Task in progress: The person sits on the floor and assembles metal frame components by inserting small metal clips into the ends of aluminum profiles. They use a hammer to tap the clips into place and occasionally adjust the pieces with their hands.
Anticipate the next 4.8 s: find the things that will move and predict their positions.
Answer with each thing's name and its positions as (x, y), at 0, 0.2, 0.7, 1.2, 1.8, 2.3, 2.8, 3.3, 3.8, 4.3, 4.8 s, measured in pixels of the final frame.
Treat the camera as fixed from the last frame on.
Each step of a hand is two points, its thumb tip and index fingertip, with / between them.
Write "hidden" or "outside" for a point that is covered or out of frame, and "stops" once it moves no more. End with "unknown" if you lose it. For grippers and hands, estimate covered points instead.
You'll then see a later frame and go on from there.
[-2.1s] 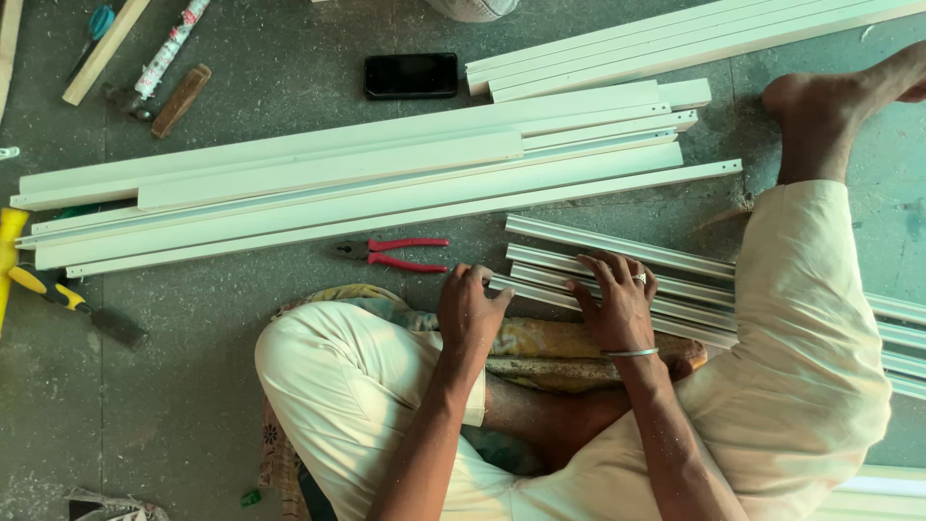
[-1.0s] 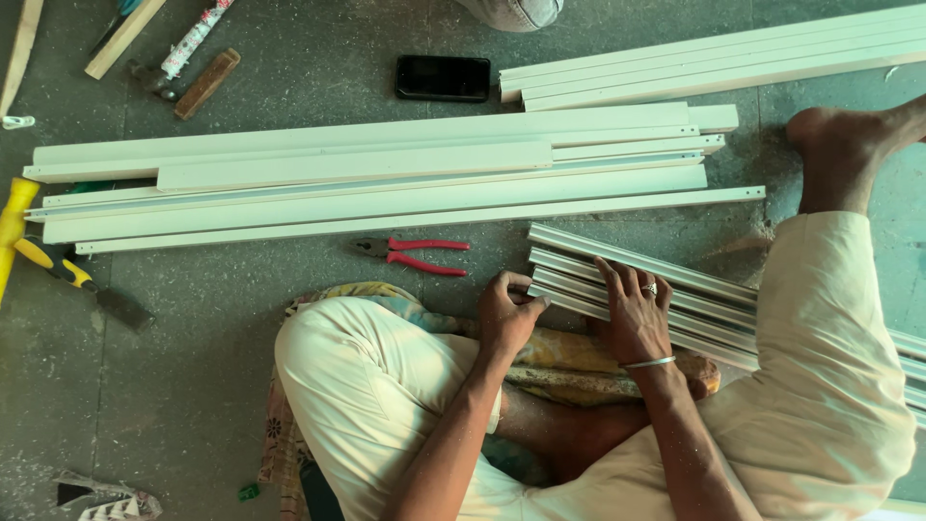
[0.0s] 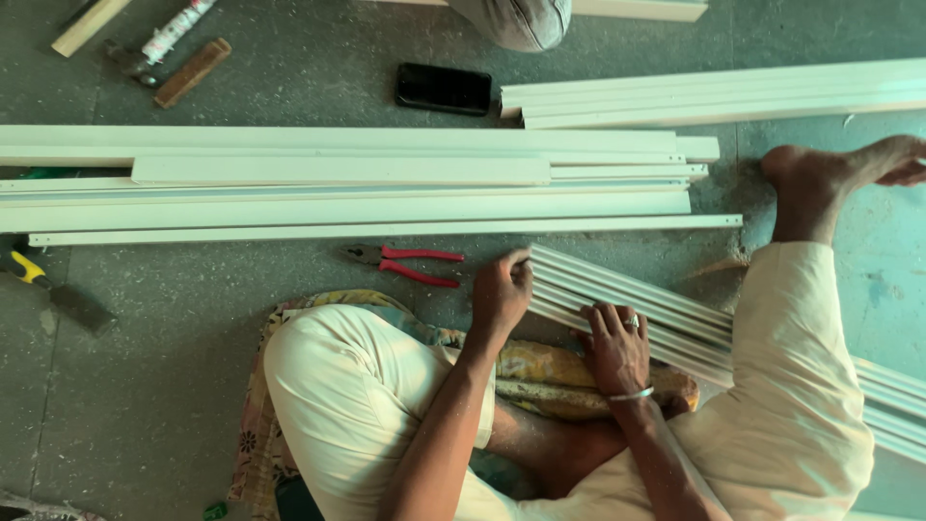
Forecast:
claw hammer with wooden handle: (553, 395) (553, 395) (553, 395) (553, 395) (553, 395) (553, 395) (574, 369) (567, 362) (575, 317) (708, 290) (706, 289)
small metal clip: hidden hidden hidden hidden (491, 301) (491, 301) (506, 276) (502, 259) (499, 227) (547, 311) (548, 310)
bunch of long silver aluminum profiles: (694, 337) (692, 330) (693, 332) (689, 330) (677, 306) stops
left hand: (528, 263)/(528, 248) (534, 260)/(531, 244) (538, 264)/(534, 247) (540, 266)/(537, 249) (491, 264)/(491, 249) (443, 271)/(457, 251) (530, 285)/(513, 271) (515, 268)/(508, 244) (522, 247)/(524, 221) (551, 319)/(558, 302) (559, 323)/(563, 303)
right hand: (573, 331)/(586, 306) (576, 329)/(585, 308) (572, 330)/(584, 304) (581, 328)/(583, 308) (581, 340)/(591, 310) (585, 332)/(589, 310) (565, 374)/(561, 361) (548, 377)/(536, 355) (621, 359)/(628, 329) (717, 333)/(716, 323) (714, 320)/(720, 308)

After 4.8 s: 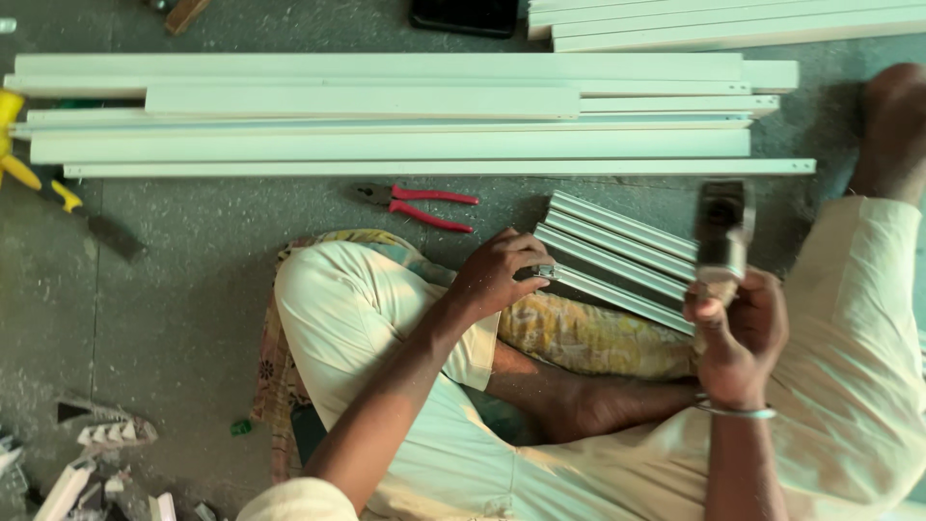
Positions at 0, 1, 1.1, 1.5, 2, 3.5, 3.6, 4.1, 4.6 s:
claw hammer with wooden handle: (719, 260) (699, 242) (693, 243) (680, 283) (657, 297) (654, 295) (655, 296) (652, 298) (643, 292)
small metal clip: (543, 271) (548, 271) (549, 273) (553, 277) (551, 277) (559, 279) stops
left hand: (547, 286)/(554, 264) (524, 285)/(534, 264) (525, 287)/(535, 261) (523, 289)/(529, 271) (523, 290)/(529, 271) (529, 283)/(538, 271) stops
right hand: (708, 296)/(721, 282) (653, 283)/(676, 250) (652, 287)/(671, 251) (642, 313)/(656, 290) (612, 321)/(614, 294) (614, 323)/(615, 299) (613, 323)/(617, 299) (616, 326)/(615, 306) (600, 312)/(591, 293)

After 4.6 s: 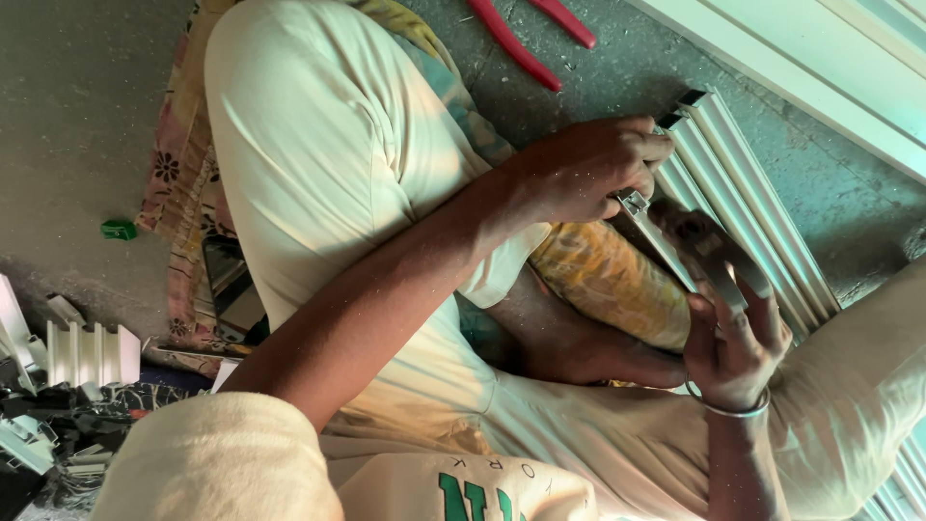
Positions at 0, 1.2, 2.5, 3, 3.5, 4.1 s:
claw hammer with wooden handle: (712, 260) (767, 232) (749, 227) (739, 224) stops
small metal clip: (634, 203) (656, 163) (665, 170) stops
left hand: (609, 204)/(635, 196) (632, 180)/(667, 158) (641, 166)/(664, 156) (644, 158)/(650, 161) (645, 159)/(658, 159) (648, 165)/(671, 153)
right hand: (696, 287)/(711, 268) (735, 278)/(782, 254) (720, 273)/(764, 249) (713, 273)/(755, 250) stops

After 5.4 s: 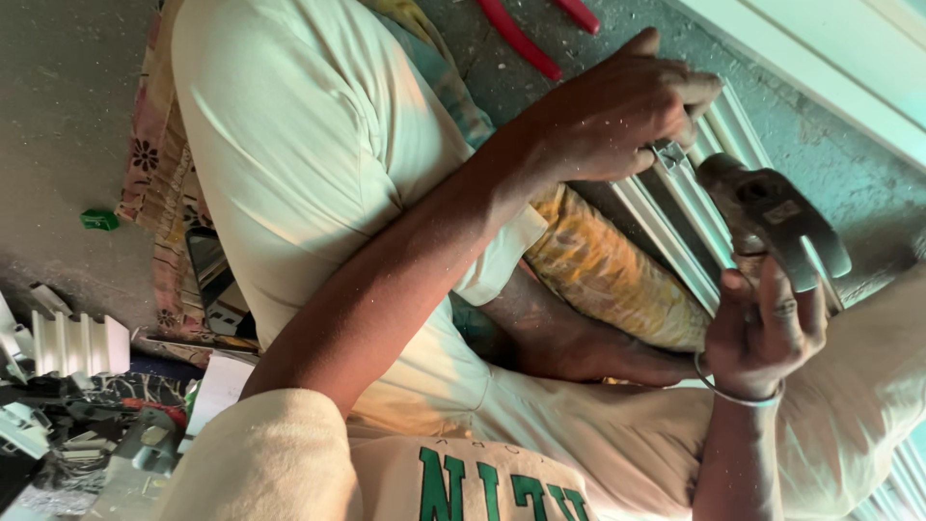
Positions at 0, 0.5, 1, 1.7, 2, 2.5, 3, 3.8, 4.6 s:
claw hammer with wooden handle: (762, 224) (796, 219) (828, 219) (803, 221) (793, 231) (810, 230) (790, 224) (727, 233) (730, 222)
small metal clip: (668, 153) (670, 156) (722, 107) (698, 114) (707, 104) (671, 154) (675, 159) (671, 161) (660, 151)
left hand: (646, 147)/(671, 154) (667, 166)/(699, 149) (707, 131)/(758, 98) (689, 127)/(730, 100) (688, 115)/(732, 75) (637, 161)/(675, 137) (644, 151)/(657, 142) (645, 144)/(655, 148) (644, 160)/(671, 145)
right hand: (735, 261)/(748, 255) (757, 273)/(811, 247) (776, 271)/(839, 250) (766, 267)/(826, 248) (755, 276)/(809, 255) (764, 291)/(826, 264) (751, 291)/(810, 260) (714, 273)/(742, 262) (731, 265)/(741, 252)

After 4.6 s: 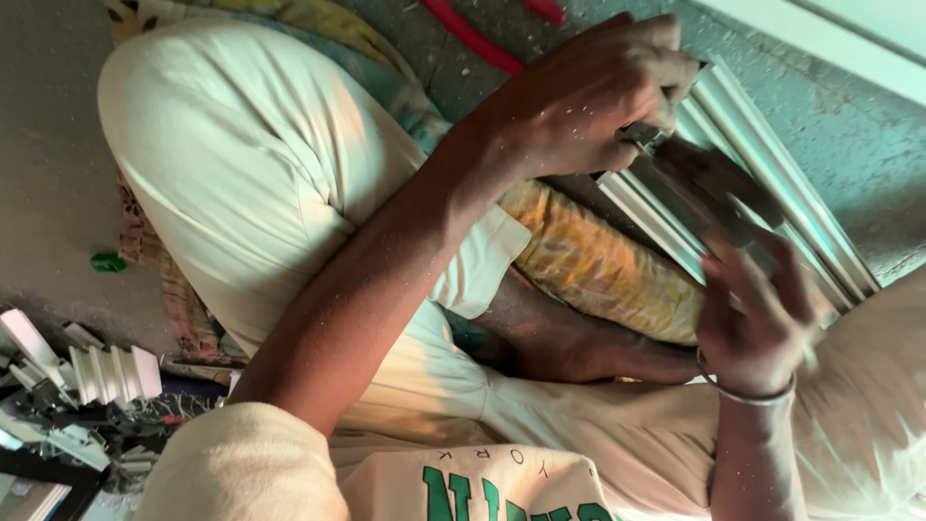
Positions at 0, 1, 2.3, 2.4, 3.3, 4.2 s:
claw hammer with wooden handle: (726, 210) (812, 199) (759, 176) (753, 182) (790, 188) (781, 203)
small metal clip: (647, 139) (651, 148) (690, 120) (686, 128) (696, 118) (683, 124)
left hand: (630, 149)/(657, 132) (628, 132)/(658, 128) (672, 123)/(706, 100) (670, 125)/(704, 104) (662, 126)/(699, 95) (653, 132)/(677, 106)
right hand: (731, 255)/(738, 242) (771, 273)/(833, 236) (703, 220)/(768, 223) (701, 223)/(766, 226) (712, 236)/(773, 246) (749, 255)/(788, 229)

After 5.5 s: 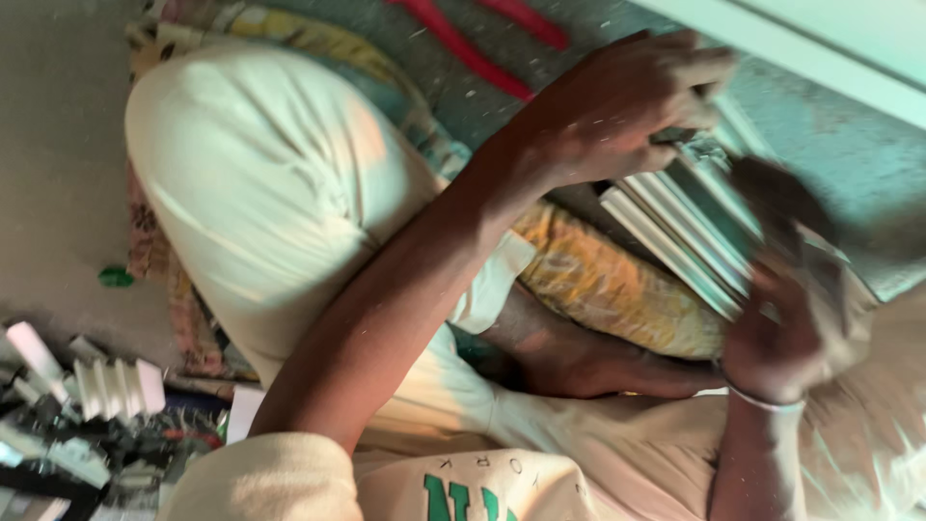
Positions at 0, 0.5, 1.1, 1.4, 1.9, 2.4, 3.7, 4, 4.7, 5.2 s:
claw hammer with wooden handle: (789, 224) (783, 203) (886, 210) (880, 211) (850, 207) (778, 178) (792, 182) (797, 177) (829, 183) (833, 186)
small metal clip: (699, 146) (690, 152) (694, 145) (683, 154) (683, 158) (721, 144) (722, 116) stops
left hand: (668, 157)/(702, 129) (668, 158)/(703, 128) (688, 135)/(700, 128) (676, 135)/(696, 135) (669, 128)/(691, 135) (707, 139)/(730, 130) (698, 56)/(697, 78) (697, 81)/(707, 82) (699, 98)/(696, 90) (701, 95)/(706, 87)
right hand: (782, 274)/(808, 254) (771, 253)/(790, 233) (845, 265)/(886, 227) (846, 266)/(883, 228) (817, 258)/(862, 224) (756, 239)/(806, 202) (773, 237)/(811, 203) (773, 233)/(809, 201) (798, 237)/(838, 198) (791, 247)/(841, 213)

